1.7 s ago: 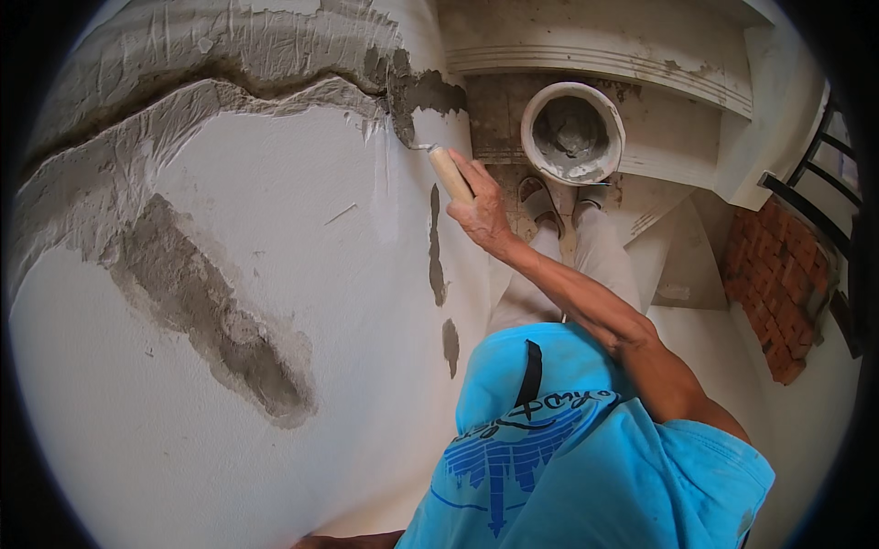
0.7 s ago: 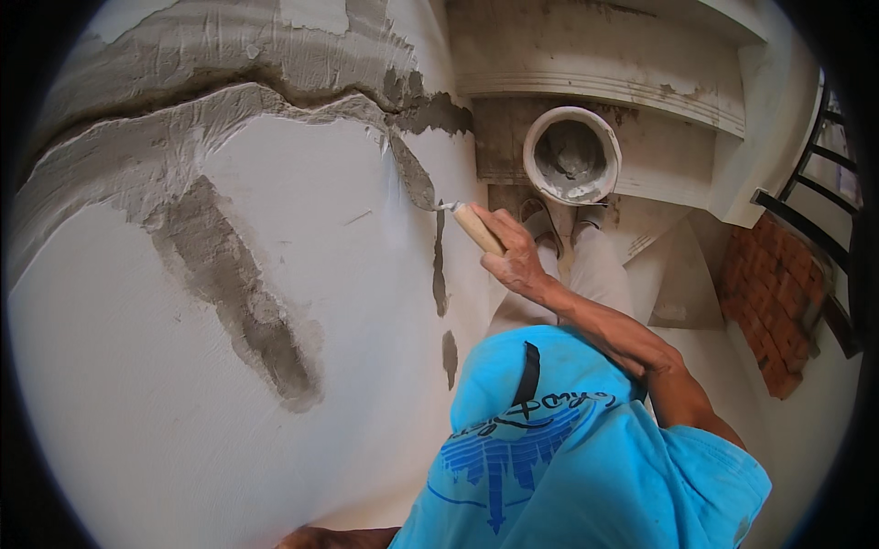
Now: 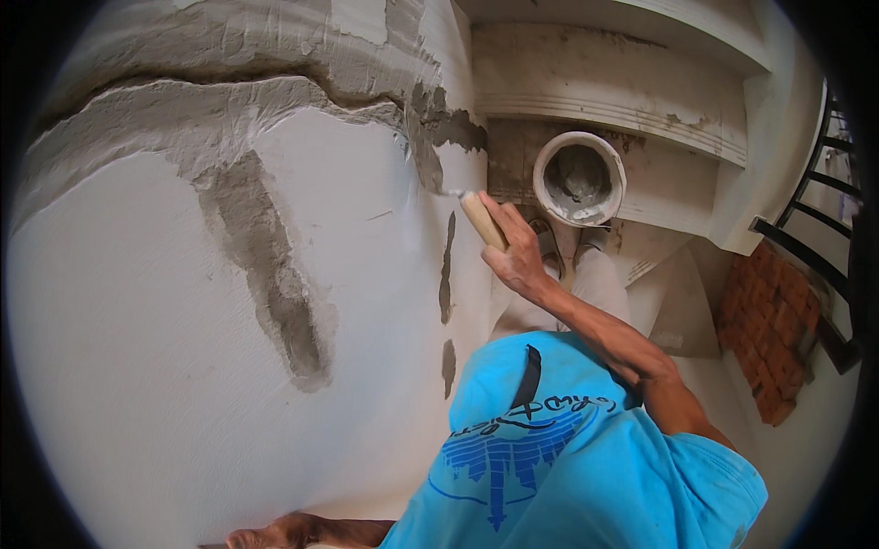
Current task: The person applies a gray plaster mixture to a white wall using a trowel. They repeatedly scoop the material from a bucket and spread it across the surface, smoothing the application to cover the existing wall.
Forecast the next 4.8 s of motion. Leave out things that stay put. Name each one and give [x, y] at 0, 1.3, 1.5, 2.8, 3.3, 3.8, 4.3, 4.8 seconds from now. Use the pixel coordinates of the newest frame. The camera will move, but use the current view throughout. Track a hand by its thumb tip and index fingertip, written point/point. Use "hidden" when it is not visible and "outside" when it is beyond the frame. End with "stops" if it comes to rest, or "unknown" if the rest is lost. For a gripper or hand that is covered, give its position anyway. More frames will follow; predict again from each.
trowel with wooden handle: [442, 191] [575, 214] [593, 215] [493, 153] [485, 159] [479, 173] [453, 185] [466, 194]
left hand: [254, 544]/outside outside [462, 392]/[436, 361] [553, 302]/[520, 285] [552, 300]/[522, 285] [554, 297]/[522, 284] [543, 304]/[530, 290] [543, 300]/[529, 289]
right hand: [493, 247]/[485, 193] [609, 261]/[595, 225] [624, 259]/[615, 235] [513, 179]/[519, 167] [507, 186]/[511, 171] [502, 196]/[505, 183] [480, 221]/[485, 200] [491, 233]/[496, 207]

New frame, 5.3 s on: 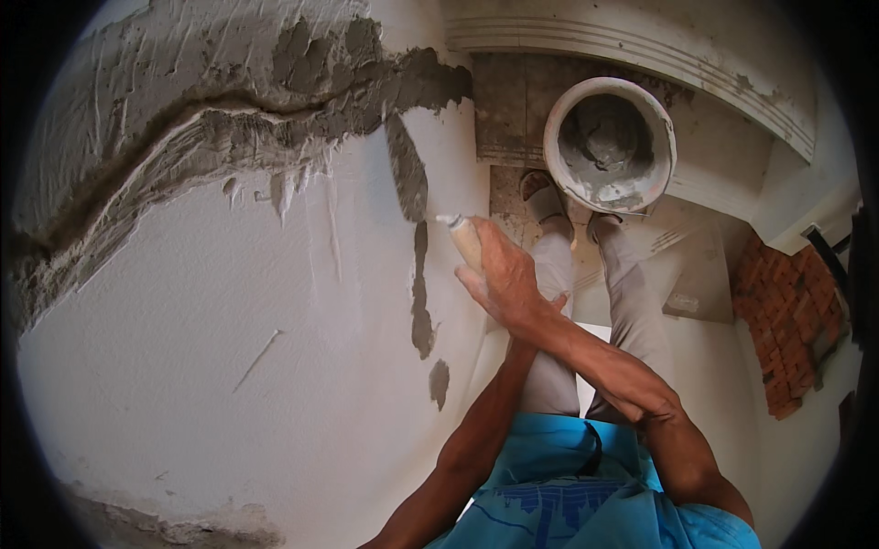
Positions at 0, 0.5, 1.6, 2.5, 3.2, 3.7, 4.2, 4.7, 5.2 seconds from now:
trowel with wooden handle: [422, 213] [490, 253] [624, 163] [603, 186] [465, 155] [450, 162] [426, 181] [437, 157] [444, 213]
left hand: [566, 299]/[525, 271] [562, 297]/[525, 275] [569, 300]/[528, 281] [569, 299]/[529, 277] [569, 297]/[534, 279] [563, 302]/[540, 283] [570, 300]/[531, 273] [556, 303]/[543, 292] [557, 297]/[541, 281]
right hand: [466, 264]/[472, 225] [542, 283]/[538, 241] [651, 164]/[648, 163] [659, 230]/[628, 198] [522, 214]/[507, 155] [499, 219]/[491, 158] [472, 251]/[469, 185] [485, 222]/[481, 157] [493, 255]/[486, 195]

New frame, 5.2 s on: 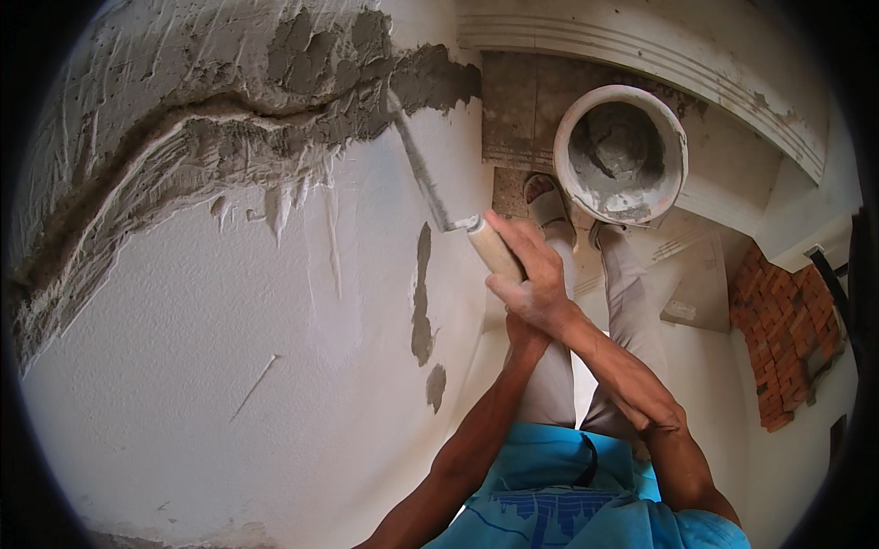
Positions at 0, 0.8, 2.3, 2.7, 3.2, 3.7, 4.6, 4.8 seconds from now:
trowel with wooden handle: [446, 225] [452, 158] [450, 164] [421, 195] [414, 183] [415, 181] [389, 209] [409, 234]
left hand: [558, 306]/[542, 289] [554, 308]/[542, 298] [562, 310]/[540, 298] [572, 311]/[529, 281] [568, 307]/[532, 282] [574, 311]/[534, 283] [566, 306]/[525, 279] [564, 302]/[524, 275]
right hand: [496, 269]/[491, 209] [487, 220]/[489, 164] [481, 232]/[488, 173] [475, 255]/[475, 193] [468, 251]/[465, 188] [475, 249]/[469, 186] [458, 273]/[444, 212] [478, 288]/[467, 228]

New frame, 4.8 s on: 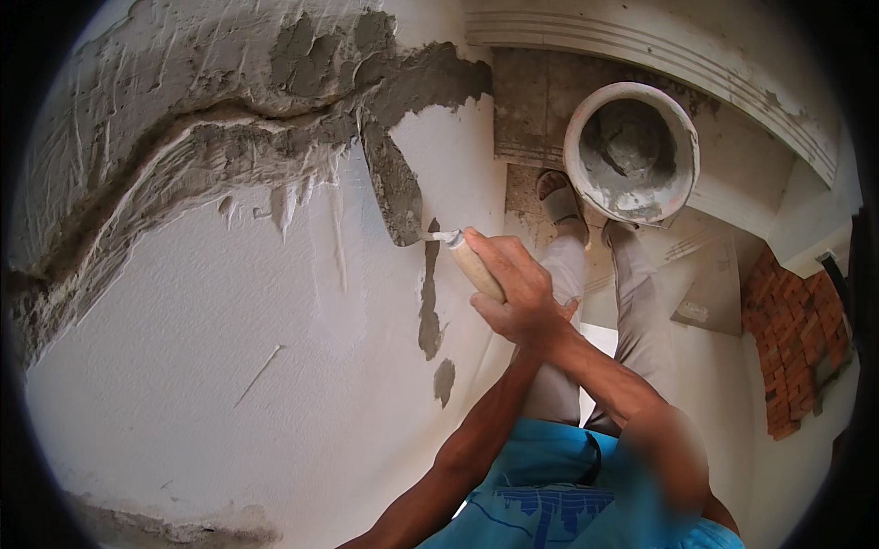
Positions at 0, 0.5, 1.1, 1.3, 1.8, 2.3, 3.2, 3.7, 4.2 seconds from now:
trowel with wooden handle: [413, 233] [392, 251] [451, 205] [485, 163] [466, 147] [439, 185] [452, 167] [438, 193] [447, 161]
left hand: [573, 301]/[534, 273] [576, 304]/[534, 277] [573, 299]/[542, 274] [567, 307]/[551, 291] [565, 306]/[550, 294] [577, 305]/[542, 283] [571, 307]/[548, 292] [578, 309]/[542, 283] [568, 305]/[549, 290]
right hand: [483, 286]/[470, 228] [469, 303]/[455, 245] [497, 260]/[494, 202] [515, 220]/[515, 167] [498, 202]/[498, 153] [490, 241]/[487, 184] [497, 227]/[494, 170] [492, 242]/[488, 187] [498, 214]/[490, 161]

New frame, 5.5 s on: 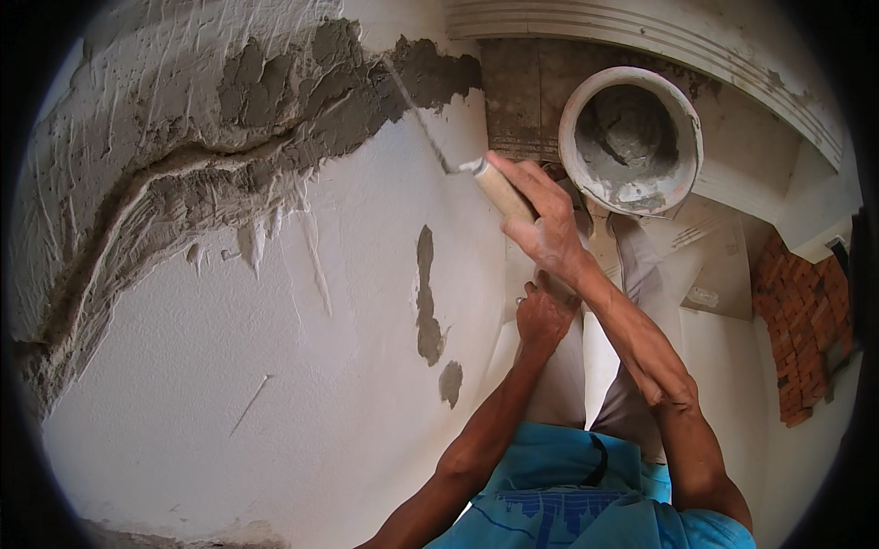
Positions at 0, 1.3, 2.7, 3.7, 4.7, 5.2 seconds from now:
trowel with wooden handle: [450, 169] [405, 171] [414, 228] [636, 199] [631, 179] [599, 184]
right hand: [513, 214]/[495, 152] [475, 239]/[457, 173] [475, 293]/[465, 224] [673, 253]/[670, 208] [669, 202]/[653, 173] [657, 242]/[633, 192]

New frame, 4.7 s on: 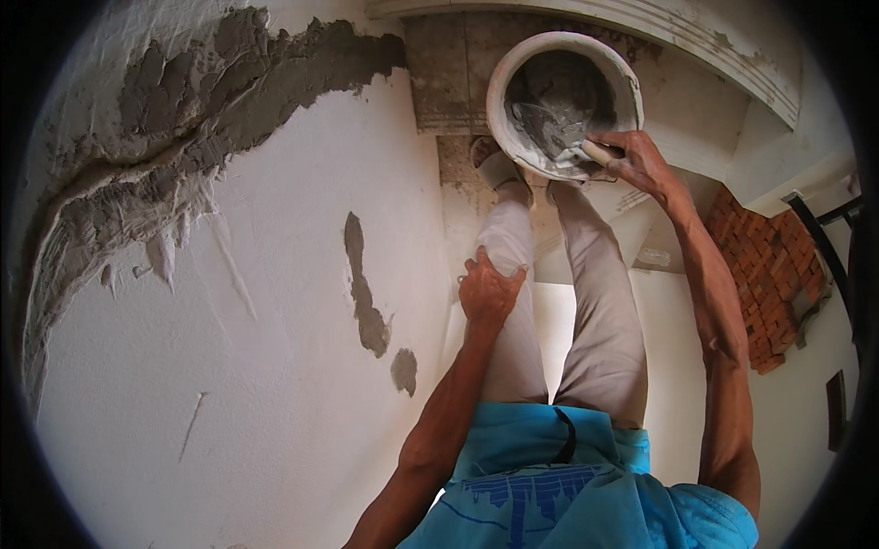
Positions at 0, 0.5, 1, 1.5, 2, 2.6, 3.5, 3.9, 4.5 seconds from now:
trowel with wooden handle: [567, 144] [531, 151] [397, 135] [385, 136] [337, 164] [361, 166] [398, 147] [387, 128] [366, 142]
left hand: [525, 272]/[479, 252] [526, 271]/[481, 251] [530, 271]/[484, 251] [525, 272]/[485, 251] [525, 273]/[479, 249] [520, 274]/[496, 255] [514, 275]/[492, 261] stops
right hand: [609, 165]/[591, 136] [599, 205]/[570, 156] [474, 186]/[454, 127] [456, 188]/[439, 128] [397, 241]/[387, 164] [428, 232]/[414, 164] [449, 209]/[438, 147] [434, 180]/[426, 127] [403, 210]/[402, 147]

